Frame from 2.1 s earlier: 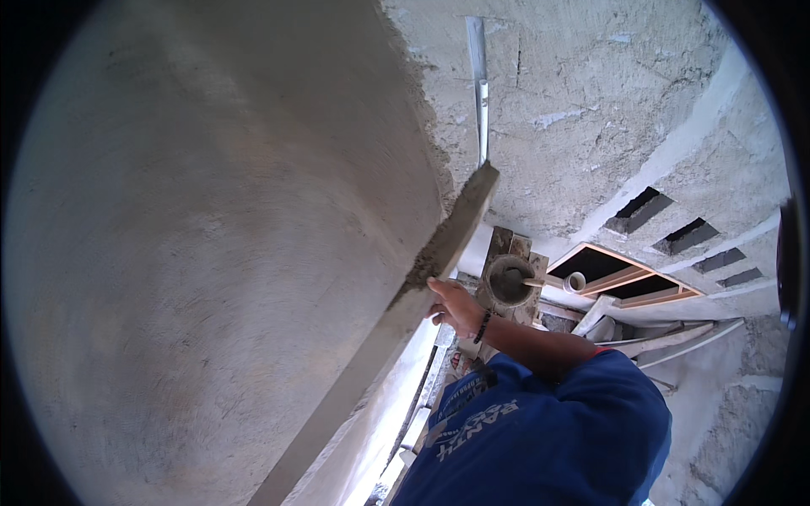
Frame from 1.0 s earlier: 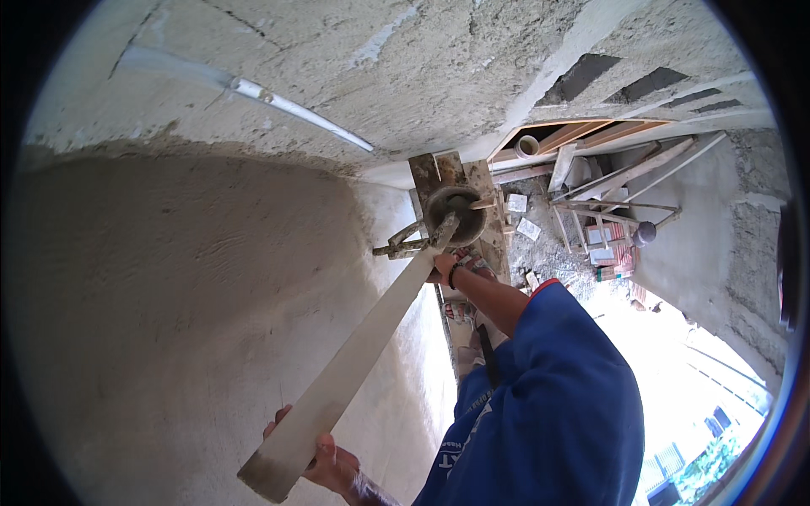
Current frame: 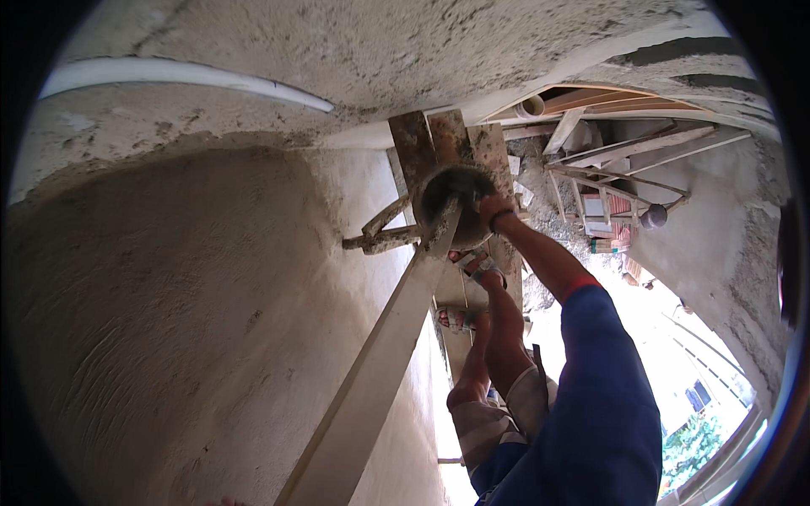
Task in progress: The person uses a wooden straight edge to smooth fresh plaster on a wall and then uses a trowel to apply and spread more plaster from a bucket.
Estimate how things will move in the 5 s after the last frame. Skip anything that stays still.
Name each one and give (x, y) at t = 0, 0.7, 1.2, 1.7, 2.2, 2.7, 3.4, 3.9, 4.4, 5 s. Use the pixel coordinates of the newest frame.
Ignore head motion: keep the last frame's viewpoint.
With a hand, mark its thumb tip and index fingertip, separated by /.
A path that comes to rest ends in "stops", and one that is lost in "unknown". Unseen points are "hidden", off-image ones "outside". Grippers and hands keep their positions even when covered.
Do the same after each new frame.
long wooden straight edge: (390, 344) (447, 435) (404, 387) (389, 422) outside (419, 422) (413, 478) (348, 462) outside outside
trowel with wooden handle: (475, 201) (461, 305) (475, 235) (467, 230) (511, 290) (477, 242) (469, 279) (475, 215) stops
right hand: (483, 212)/(486, 201) (487, 362)/(487, 338) (475, 249)/(484, 246) (480, 278)/(484, 258) (536, 335)/(537, 300) (480, 256)/(485, 237) (541, 306)/(521, 277) (481, 225)/(490, 222) (453, 278)/(457, 281) (379, 367)/(375, 369)

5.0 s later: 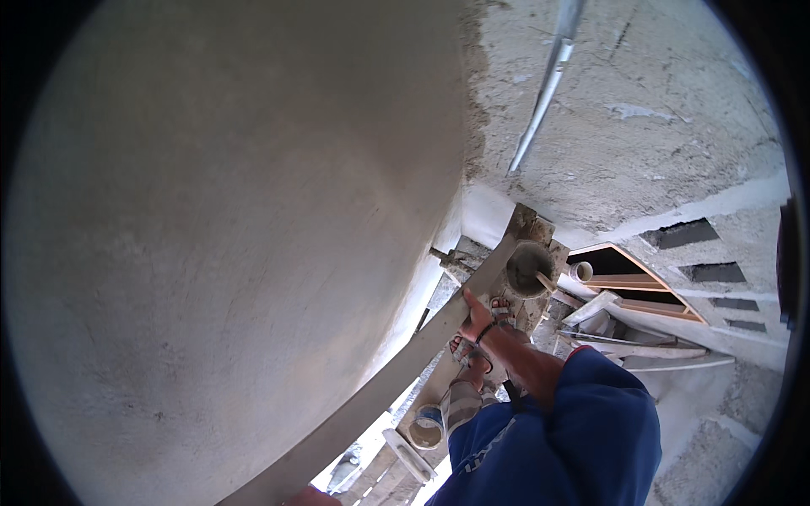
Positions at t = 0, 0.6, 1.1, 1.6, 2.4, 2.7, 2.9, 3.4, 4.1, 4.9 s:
long wooden straight edge: (405, 367) (412, 325) (405, 305) (402, 296) (396, 295) (390, 291) (382, 289) (343, 286) (380, 284) (333, 270)
left hand: (266, 505)/(256, 480) (357, 405)/(360, 399) (362, 367)/(364, 362) (349, 383)/(351, 374) (344, 378)/(347, 368) (329, 393)/(332, 383) (311, 410)/(315, 398) (276, 447)/(284, 436) (298, 420)/(306, 407) (254, 453)/(261, 437)
right hand: (466, 291)/(457, 295) (440, 281)/(438, 281) (431, 263)/(431, 266) (425, 256)/(423, 259) (431, 237)/(424, 244) (427, 229)/(420, 236) (417, 226)/(414, 232) (371, 234)/(384, 249) (417, 224)/(419, 231) (380, 177)/(393, 195)

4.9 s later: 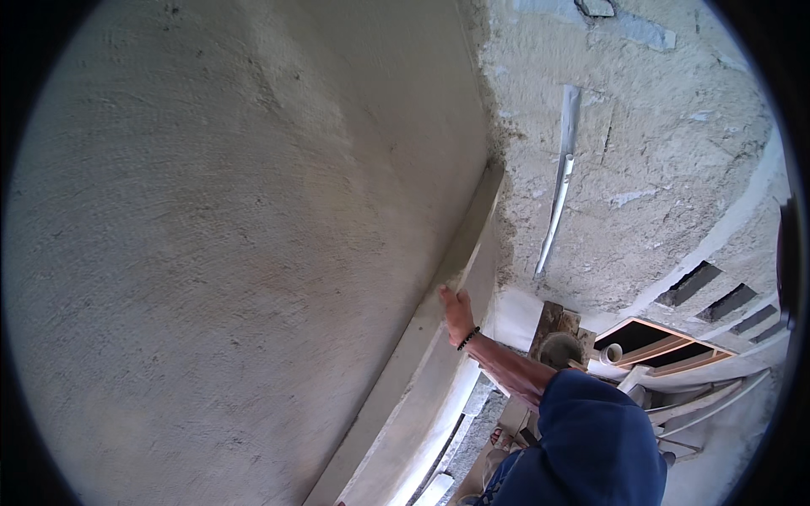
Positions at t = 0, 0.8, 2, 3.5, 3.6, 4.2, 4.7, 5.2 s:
long wooden straight edge: (405, 361) (263, 275) (200, 231) (133, 281) (120, 280) (32, 267) (273, 320) (392, 359)
left hand: outside/(317, 505) outside outside outside outside unknown
right hand: (441, 287)/(451, 301) (306, 100)/(348, 123) outside (163, 49)/(219, 82) (168, 25)/(217, 65) outside (358, 140)/(362, 166) (436, 278)/(438, 282)

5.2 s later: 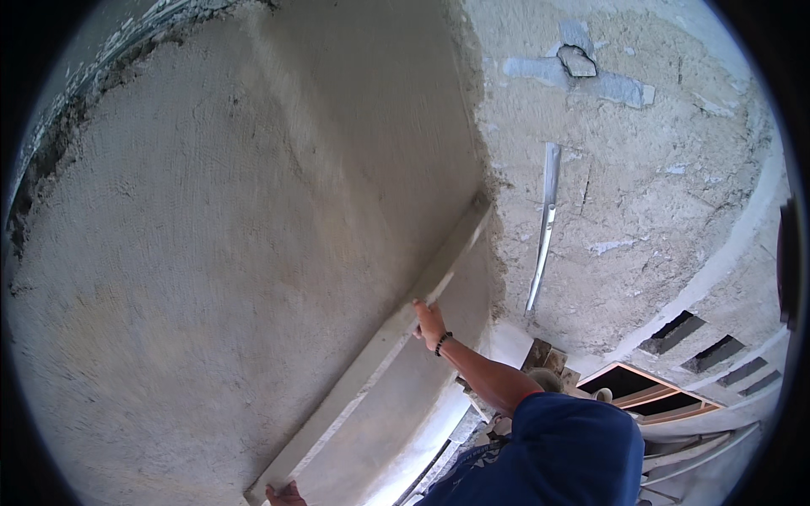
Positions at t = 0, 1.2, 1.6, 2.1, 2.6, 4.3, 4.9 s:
long wooden straight edge: (370, 361) (293, 265) (202, 215) (257, 293) (368, 363) (344, 312) (254, 212)
left hand: (264, 486)/(270, 479) (193, 484)/(190, 476) (152, 473)/(158, 462) (193, 489)/(193, 478) (244, 494)/(250, 485) (242, 486)/(249, 485) (200, 476)/(210, 457)
right hand: (414, 300)/(418, 304) (352, 178)/(353, 195) (298, 61)/(301, 95) (333, 159)/(334, 182) (416, 300)/(417, 311) (387, 245)/(389, 245) (307, 90)/(320, 132)

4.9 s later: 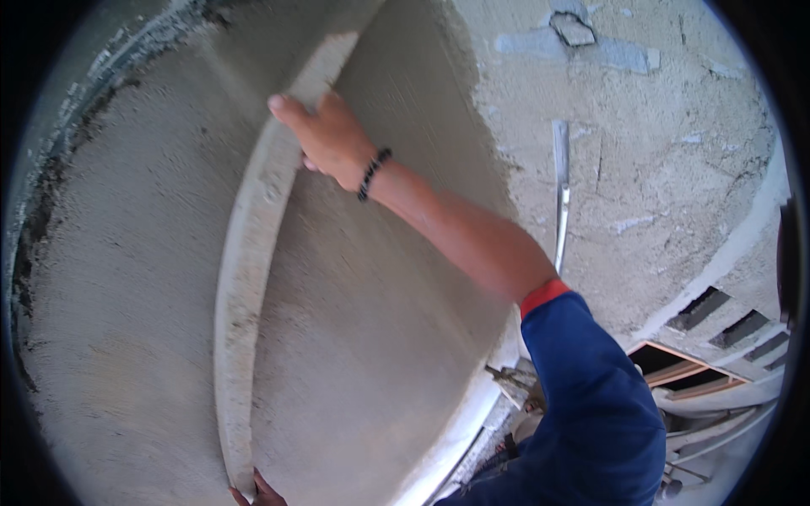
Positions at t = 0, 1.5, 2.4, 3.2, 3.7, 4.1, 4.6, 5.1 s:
long wooden straight edge: (251, 234) (431, 375) (463, 388) (460, 401) (461, 389) (458, 384) (429, 374) (467, 387)
left hand: (232, 491)/(240, 471) (328, 495)/(339, 488) (400, 468)/(401, 463) (402, 467)/(404, 464) (401, 465)/(402, 461) (397, 466)/(397, 462) (386, 473)/(386, 467) (400, 475)/(400, 469)
right hand: (280, 101)/(304, 142) (461, 327)/(462, 332) (484, 356)/(482, 363) (480, 371)/(476, 377) (482, 359)/(477, 363) (481, 354)/(480, 355) (461, 357)/(459, 349) (489, 376)/(486, 371)

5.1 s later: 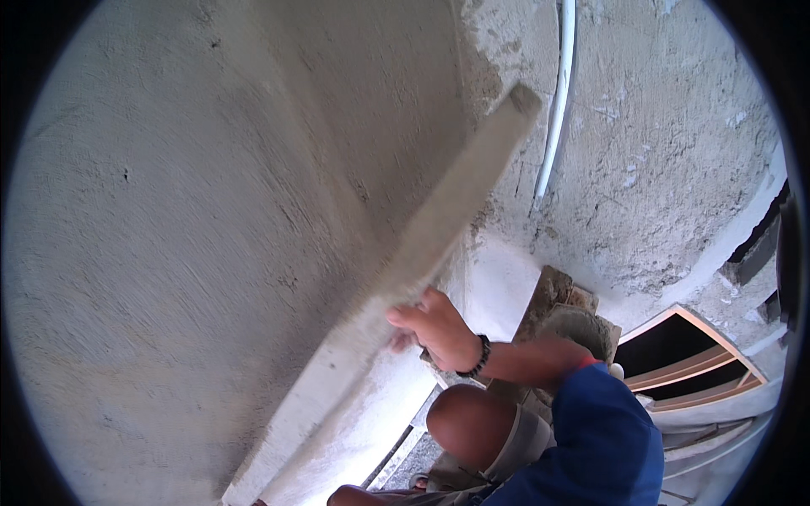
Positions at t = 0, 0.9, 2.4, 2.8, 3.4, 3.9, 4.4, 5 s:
long wooden straight edge: (348, 354) (343, 458) (666, 52) (657, 106) (709, 60) (695, 73) hidden hidden
trowel with wooden handle: (586, 368) (586, 368) (584, 370) (570, 369) (630, 339) (567, 373) (654, 346) (675, 297)
right hand: (390, 311)/(387, 302) (479, 381)/(443, 393) (592, 400)/(595, 391) (565, 392)/(572, 390) (646, 438)/(642, 415) (557, 402)/(566, 397) (652, 420)/(656, 402) (710, 367)/(686, 345)

